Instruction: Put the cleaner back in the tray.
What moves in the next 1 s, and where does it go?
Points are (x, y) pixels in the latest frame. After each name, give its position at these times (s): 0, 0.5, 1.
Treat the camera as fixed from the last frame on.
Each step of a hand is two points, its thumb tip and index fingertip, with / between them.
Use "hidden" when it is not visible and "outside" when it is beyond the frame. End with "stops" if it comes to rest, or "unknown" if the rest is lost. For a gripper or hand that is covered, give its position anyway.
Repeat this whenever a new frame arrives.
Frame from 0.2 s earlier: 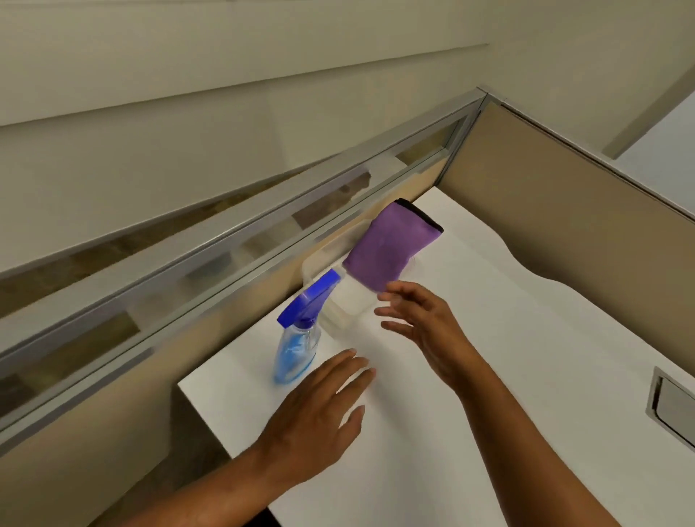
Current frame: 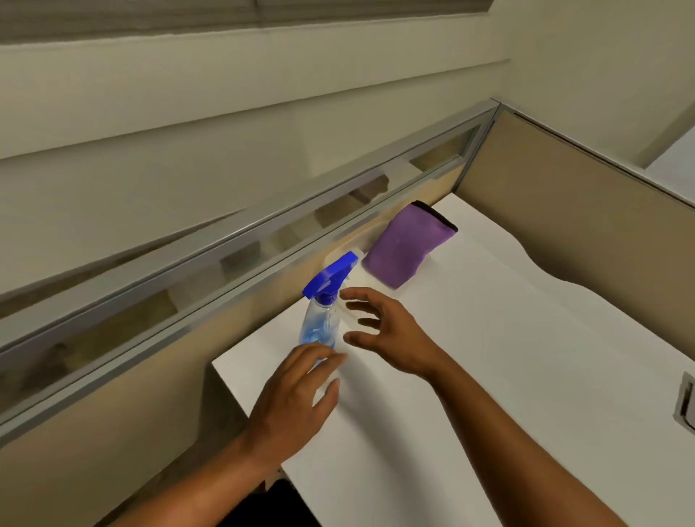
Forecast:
spray bottle with blue nozzle: (324, 312) (327, 325) (386, 242)
left hand: (338, 394)/(340, 361) (327, 347)/(312, 326) (366, 290)/(344, 243)
right hand: (345, 334)/(342, 295) (318, 333)/(323, 296) (371, 236)/(395, 216)

